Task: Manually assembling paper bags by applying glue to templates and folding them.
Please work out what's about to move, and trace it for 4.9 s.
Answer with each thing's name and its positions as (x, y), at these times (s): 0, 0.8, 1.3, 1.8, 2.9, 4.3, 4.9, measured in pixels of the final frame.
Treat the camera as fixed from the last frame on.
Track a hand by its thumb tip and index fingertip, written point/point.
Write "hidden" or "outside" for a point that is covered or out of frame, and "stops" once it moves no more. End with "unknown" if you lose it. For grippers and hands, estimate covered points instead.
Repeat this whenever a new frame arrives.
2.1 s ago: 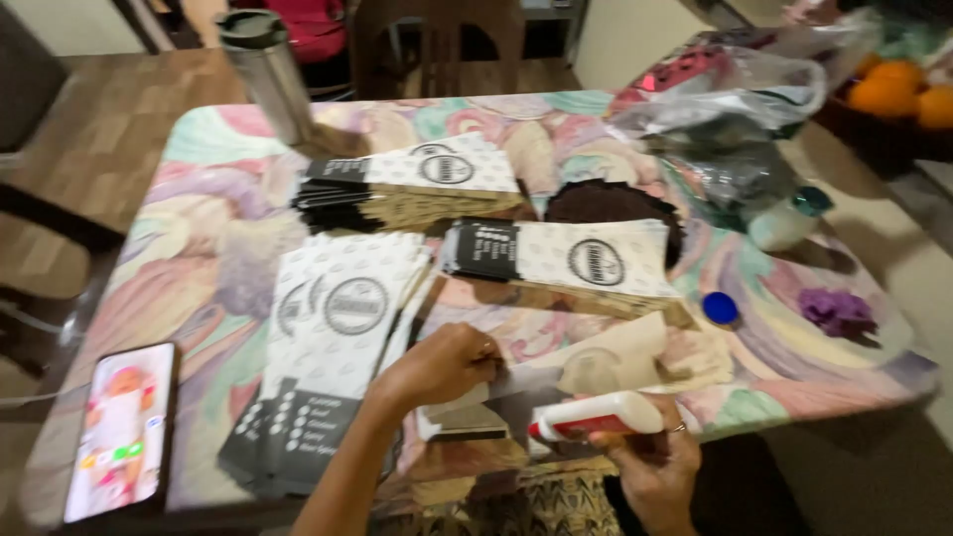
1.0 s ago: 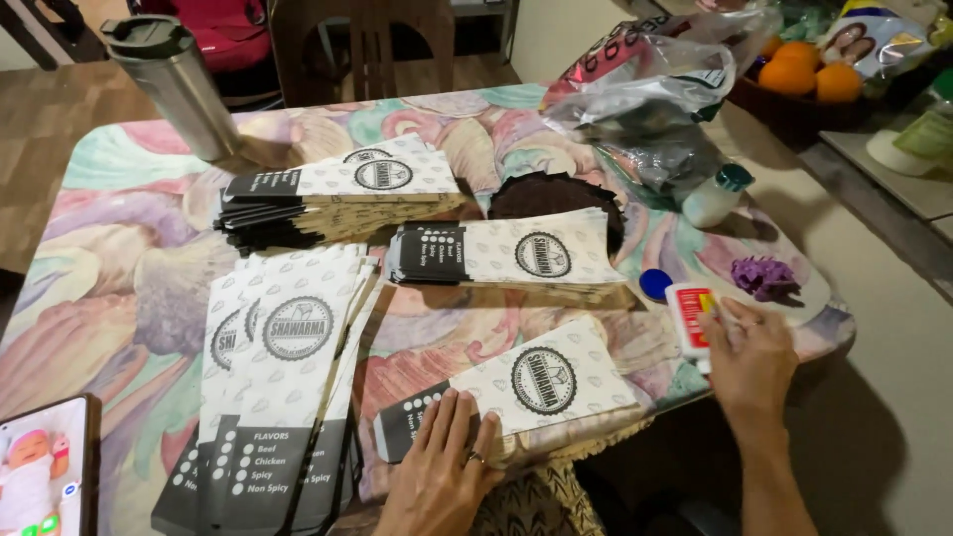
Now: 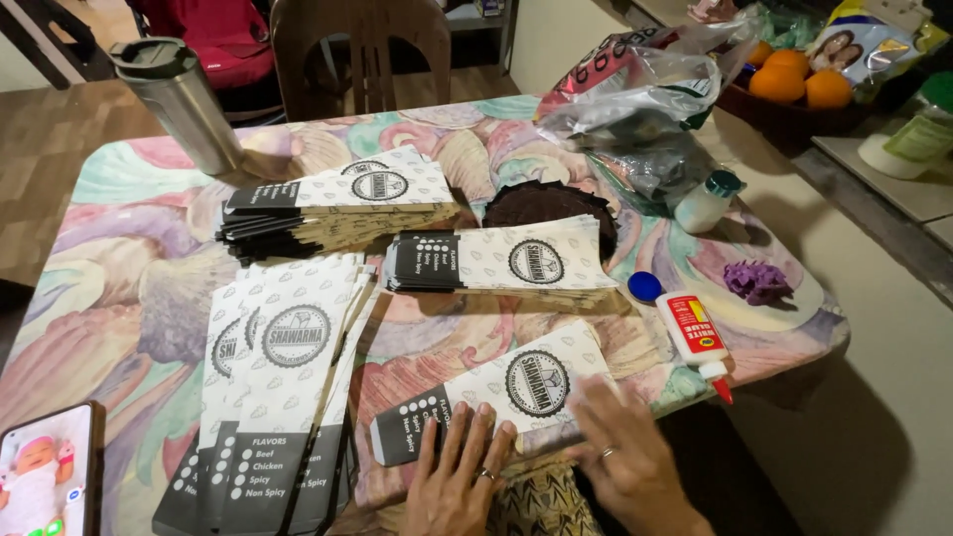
printed shawarma paper bag: (499, 396) (489, 414) (490, 414) (493, 413) (492, 413) (510, 281) (501, 262)
printed shawarma paper bag: (280, 387) (280, 387) (280, 387) (280, 387) (280, 387) (285, 356) (493, 399)
left hand: (509, 472)/(507, 423) (496, 476)/(491, 456) (493, 486)/(488, 460) (501, 473)/(502, 452) (474, 496)/(436, 444) (236, 414)/(206, 389) (465, 457)/(474, 426)
right hand: (566, 450)/(573, 402) (598, 440)/(584, 424) (588, 445)/(588, 429) (570, 448)/(562, 430) (601, 443)/(606, 418) (561, 301)/(540, 288) (597, 430)/(579, 412)

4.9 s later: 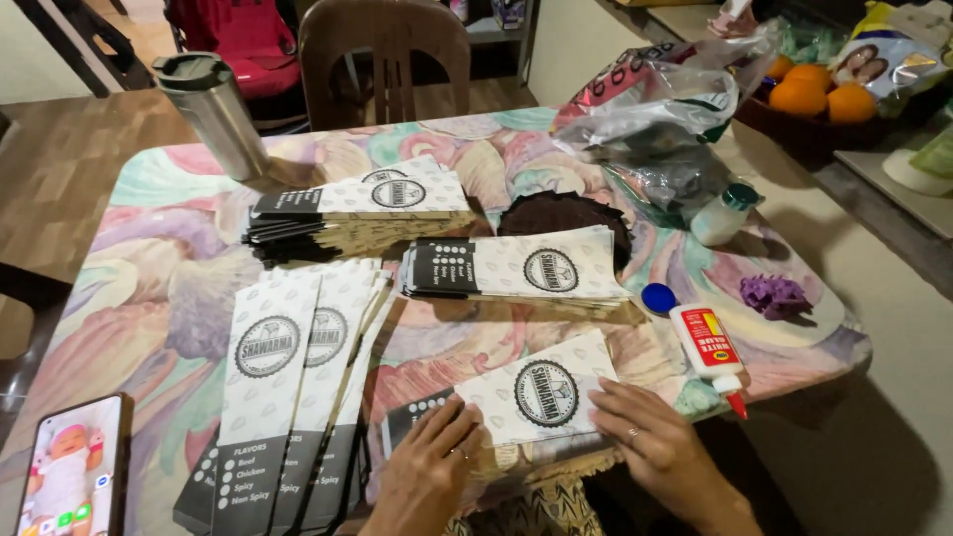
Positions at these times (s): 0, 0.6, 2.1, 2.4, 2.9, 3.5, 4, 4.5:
white glue bottle with red nozzle: (709, 345) (709, 345) (759, 408) (678, 419) (679, 413) (466, 435) (686, 348) (671, 348)
printed shawarma paper bag: (503, 402) (505, 403) (507, 403) (505, 400) (510, 405) (522, 397) (511, 406) (509, 404)
left hand: (475, 458)/(484, 427) (480, 460)/(485, 438) (457, 465)/(482, 431) (464, 420)/(461, 420) (465, 391)/(439, 413) (446, 396)/(449, 399) (483, 480)/(491, 437) (481, 469)/(486, 443)
right hand: (607, 436)/(588, 416) (610, 435)/(602, 418) (753, 423)/(780, 401) (666, 435)/(695, 397) (675, 429)/(699, 402) (461, 456)/(472, 429) (692, 342)/(714, 366) (583, 440)/(579, 428)

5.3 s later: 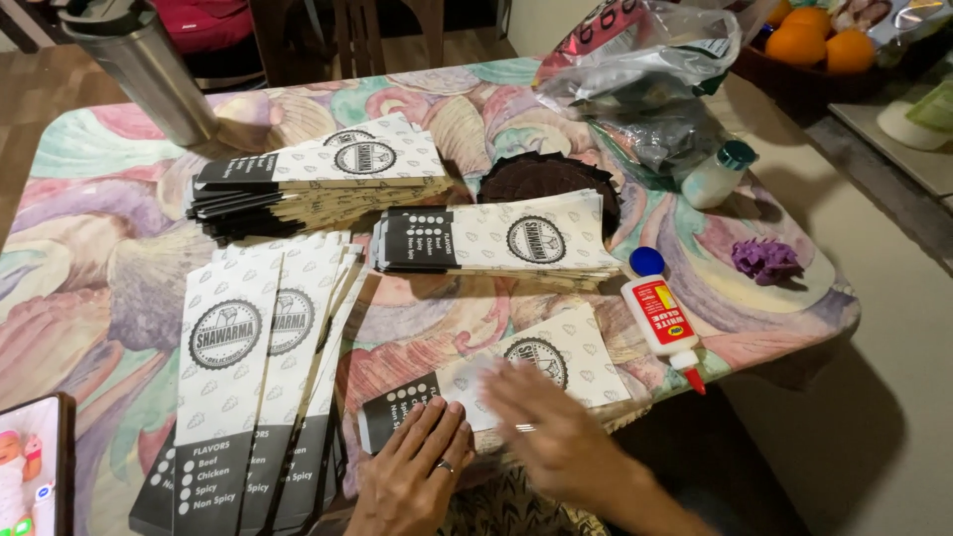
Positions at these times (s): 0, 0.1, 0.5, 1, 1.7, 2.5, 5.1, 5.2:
printed shawarma paper bag: (491, 387) (492, 385) (486, 387) (492, 386) (494, 389) (492, 234) (505, 240) (505, 240)
printed shawarma paper bag: (217, 384) (217, 384) (217, 384) (217, 384) (217, 384) (288, 355) (487, 369) (487, 369)
left hand: (471, 461)/(468, 426) (469, 467)/(468, 425) (434, 494)/(419, 441) (492, 413)/(468, 362) (517, 459)/(483, 393) (240, 395)/(201, 364) unknown
right hand: (503, 420)/(472, 390) (483, 430)/(469, 372) (572, 406)/(561, 342) (499, 402)/(504, 334) (568, 401)/(589, 318) (535, 277)/(518, 253) unknown

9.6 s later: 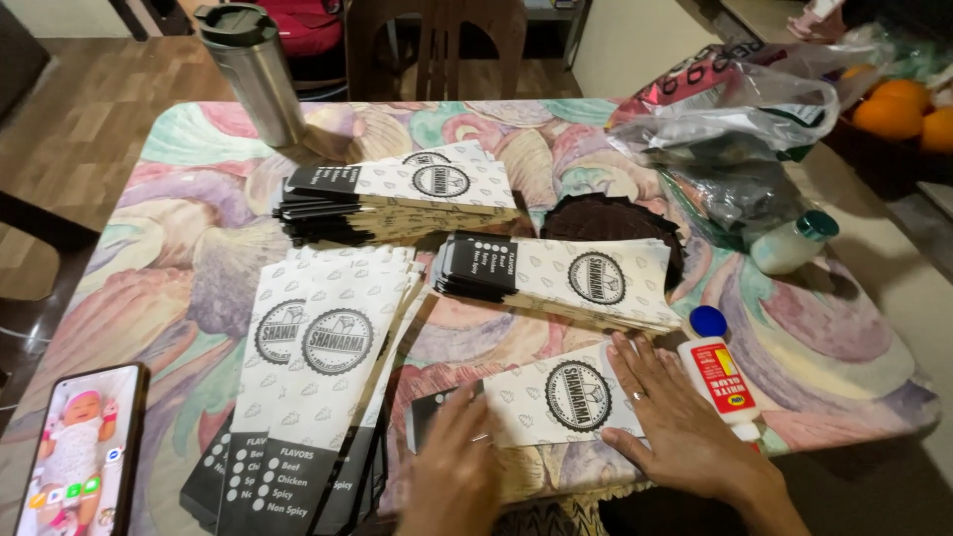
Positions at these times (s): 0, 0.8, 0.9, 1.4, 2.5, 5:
white glue bottle with red nozzle: (719, 381) (719, 381) (719, 381) (773, 398) (615, 433) hidden
printed shawarma paper bag: (532, 404) (539, 400) (539, 400) (532, 397) (546, 389) (534, 474)
left hand: (489, 439)/(502, 410) (467, 456)/(484, 409) (478, 450)/(489, 407) (480, 443)/(504, 418) (492, 386)/(476, 401) (525, 495)/(522, 462)
right hand: (602, 434)/(609, 350) (672, 470)/(666, 444) (722, 426)/(720, 400) (764, 400)/(784, 379) (613, 448)/(645, 429) unknown

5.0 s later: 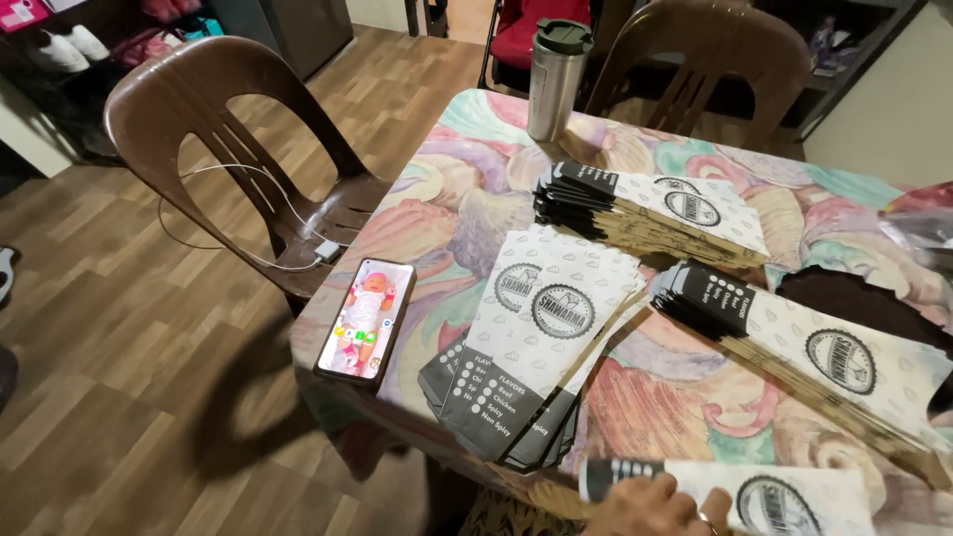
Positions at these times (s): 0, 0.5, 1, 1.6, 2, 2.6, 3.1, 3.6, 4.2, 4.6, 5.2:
printed shawarma paper bag: (727, 503) (800, 336) (808, 335) stops
printed shawarma paper bag: (536, 350) (561, 335) (770, 391) (724, 460) (718, 450) (713, 447) (717, 450) (710, 445) (712, 456) (707, 456) (717, 457)
left hand: (714, 516)/(720, 485) (533, 338)/(526, 322) (728, 470)/(679, 414) (697, 505)/(696, 489) (690, 494)/(703, 476) (661, 494)/(675, 472) (659, 483)/(667, 470) (678, 486)/(672, 483) (702, 479)/(711, 431) (642, 472)/(632, 456) (633, 454)/(591, 402)

